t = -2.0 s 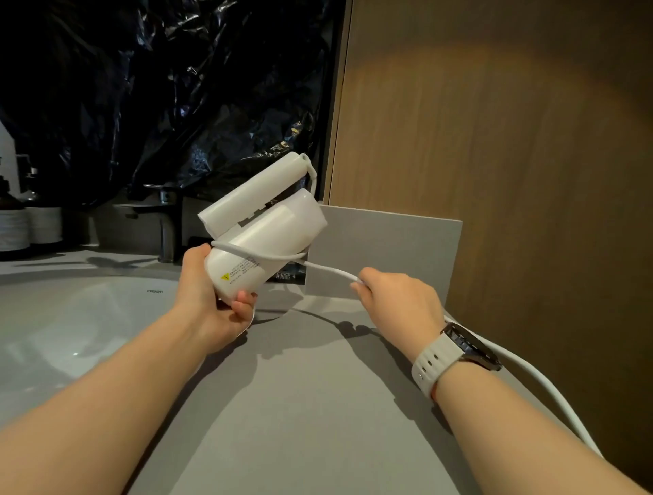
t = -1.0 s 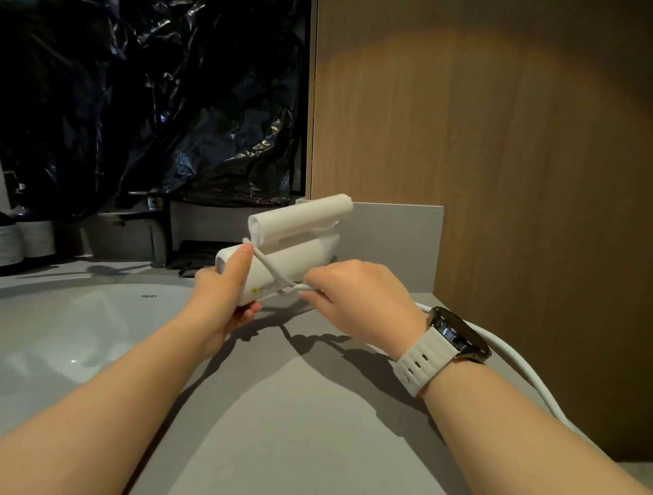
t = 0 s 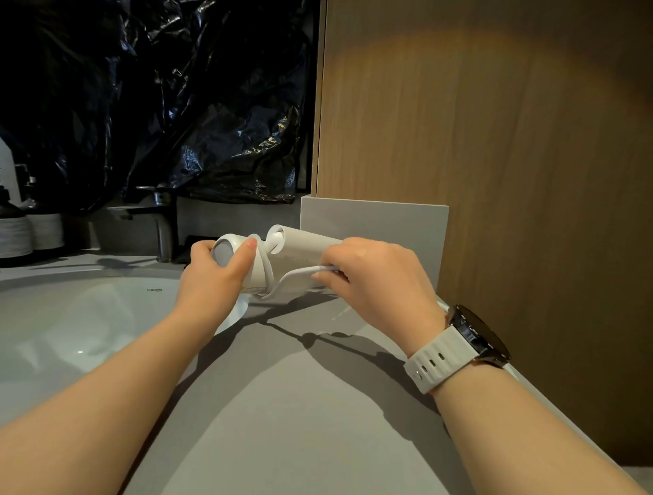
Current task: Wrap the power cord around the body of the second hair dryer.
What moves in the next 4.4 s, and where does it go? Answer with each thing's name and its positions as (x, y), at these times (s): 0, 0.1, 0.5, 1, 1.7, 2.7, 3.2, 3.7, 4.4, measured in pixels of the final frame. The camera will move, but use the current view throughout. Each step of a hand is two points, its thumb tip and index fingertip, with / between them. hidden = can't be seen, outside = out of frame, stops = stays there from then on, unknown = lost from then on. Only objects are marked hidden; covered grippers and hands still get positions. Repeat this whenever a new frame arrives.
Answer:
white folding hair dryer with cord: (286, 262) (288, 264) (294, 275) (308, 295) (317, 319) (306, 320) (307, 301) (309, 256) (246, 212)
left hand: (250, 235)/(227, 245) (254, 238)/(230, 244) (262, 237)/(253, 240) (259, 248)/(272, 242) (259, 259)/(280, 256) (251, 271)/(258, 296) (257, 260)/(256, 289) (252, 251)/(268, 282) (205, 245)/(234, 262)
right hand: (314, 268)/(333, 275) (318, 266)/(337, 275) (318, 250)/(354, 261) (312, 271)/(349, 263) (314, 252)/(368, 258) (335, 233)/(367, 264) (324, 225)/(349, 259) (347, 276)/(345, 280) (308, 276)/(313, 292)

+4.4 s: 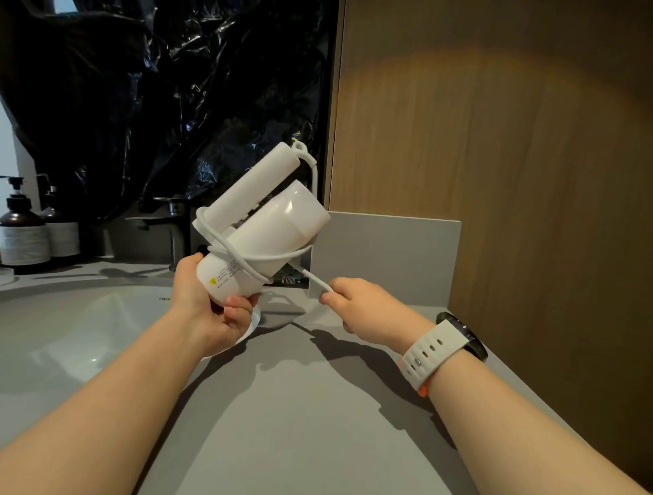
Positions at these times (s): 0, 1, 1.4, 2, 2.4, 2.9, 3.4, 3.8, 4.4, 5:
white folding hair dryer with cord: (263, 227) (265, 236) (278, 250) (314, 298) (326, 306) (336, 313) (332, 309) (330, 306) (345, 317) (350, 333)
left hand: (222, 259)/(250, 276) (223, 232)/(234, 256) (230, 238)/(243, 270) (279, 269)/(283, 294) (290, 275)/(293, 282) (326, 330)/(332, 279) (323, 331)/(315, 272) (314, 328)/(309, 273) (304, 334)/(320, 277) (302, 348)/(328, 290)
right hand: (322, 290)/(326, 306) (298, 299)/(316, 315) (306, 282)/(324, 296) (326, 303)/(333, 309) (332, 300)/(370, 293) (334, 304)/(374, 294) (351, 313)/(357, 310) (364, 296)/(368, 304) (363, 262)/(401, 258) (396, 287)/(385, 298)

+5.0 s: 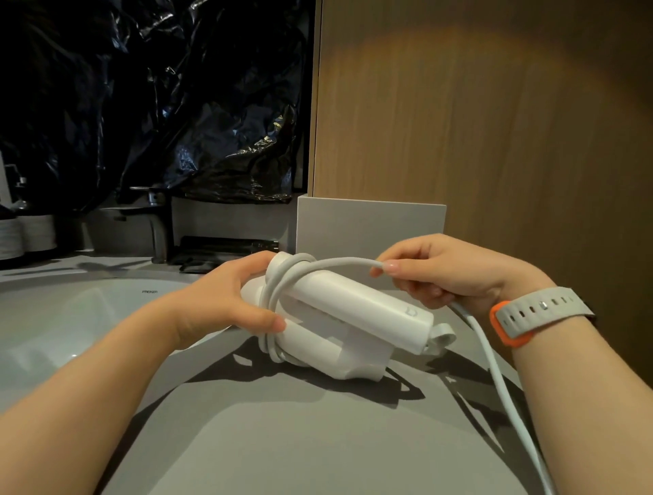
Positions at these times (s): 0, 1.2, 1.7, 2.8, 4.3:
white folding hair dryer with cord: (332, 317) (296, 229) (285, 232) (286, 242) (302, 280)
left hand: (282, 333)/(309, 275) (258, 238)/(274, 244) (247, 226)/(259, 251) (272, 245)/(236, 227) (288, 296)/(270, 254)
right hand: (378, 270)/(367, 281) (327, 282)/(318, 282) (323, 283)/(314, 296) (296, 327)/(291, 335) (310, 314)/(328, 323)

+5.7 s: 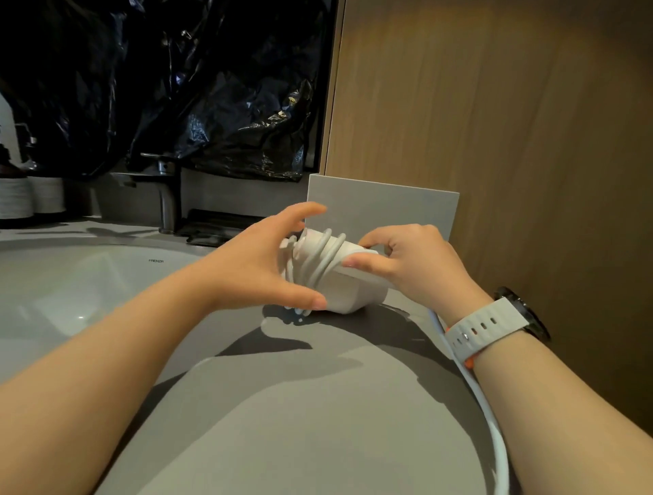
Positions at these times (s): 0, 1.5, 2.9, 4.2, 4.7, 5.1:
white folding hair dryer with cord: (332, 274) (329, 283) (317, 277) (330, 277) (328, 275) (327, 256)
left hand: (331, 311)/(335, 213) (297, 297)/(317, 240) (297, 231)/(317, 202) (323, 269)/(312, 217) (291, 301)/(296, 248) (273, 216)/(289, 234)
right hand: (339, 252)/(352, 248) (361, 228)/(373, 230) (357, 260)/(348, 256) (371, 290)/(368, 295) (373, 289)/(375, 297) (360, 286)/(354, 290)

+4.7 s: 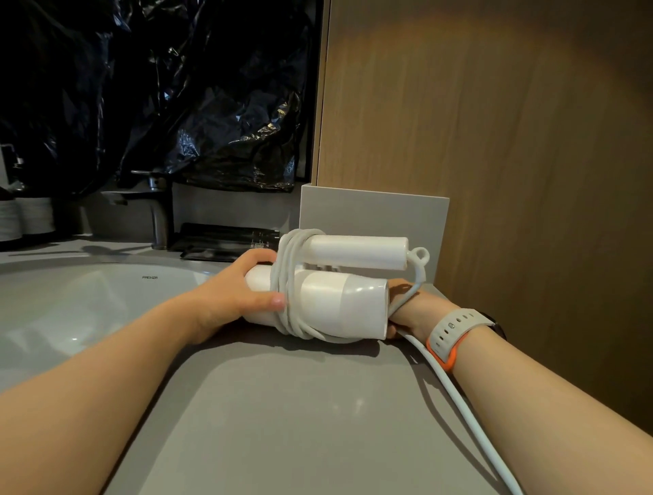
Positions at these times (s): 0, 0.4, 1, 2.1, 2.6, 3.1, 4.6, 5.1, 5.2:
white folding hair dryer with cord: (324, 287) (322, 267) (271, 228) (282, 231) (285, 237) (280, 239) (327, 307) (317, 288) (309, 277)
left hand: (288, 316)/(291, 261) (267, 230)/(283, 247) (215, 225)/(244, 241) (230, 211)/(220, 219) (252, 214)/(230, 209) (255, 216)/(231, 202) (284, 245)/(290, 262) (266, 246)/(282, 265) (268, 249)/(282, 265)
right hand: (370, 298)/(372, 306) (356, 296)/(351, 300) (311, 280)/(300, 293) (308, 308)/(304, 317) (314, 302)/(304, 313) (336, 286)/(324, 293) (378, 234)/(375, 237) (368, 269)/(372, 278) (363, 276)/(350, 273)

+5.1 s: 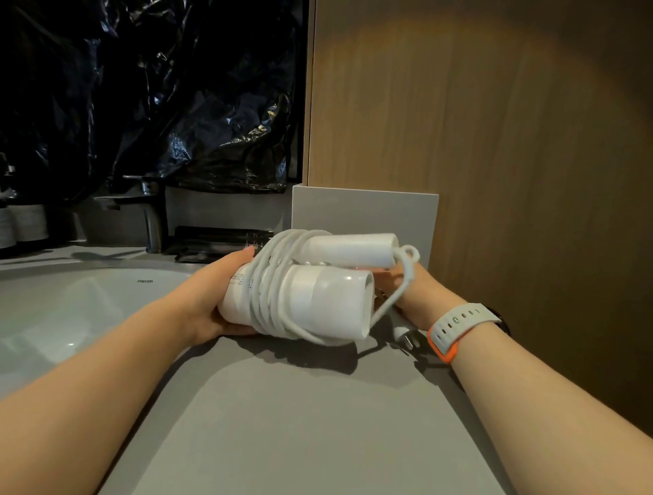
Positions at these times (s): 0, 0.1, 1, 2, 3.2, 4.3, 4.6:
white folding hair dryer with cord: (308, 286) (301, 275) (297, 277) (305, 287) (305, 290) (302, 287) (301, 284)
left hand: (257, 247)/(274, 264) (260, 249)/(273, 265) (233, 240)/(245, 260) (342, 245)/(308, 239) (340, 251)/(306, 232) (338, 247)/(310, 230) (340, 246)/(316, 229)
right hand: (358, 266)/(362, 275) (354, 274)/(341, 271) (360, 271)/(353, 283) (360, 265)/(365, 284) (367, 267)/(361, 257) (363, 251)/(353, 249) (365, 255)/(359, 255)

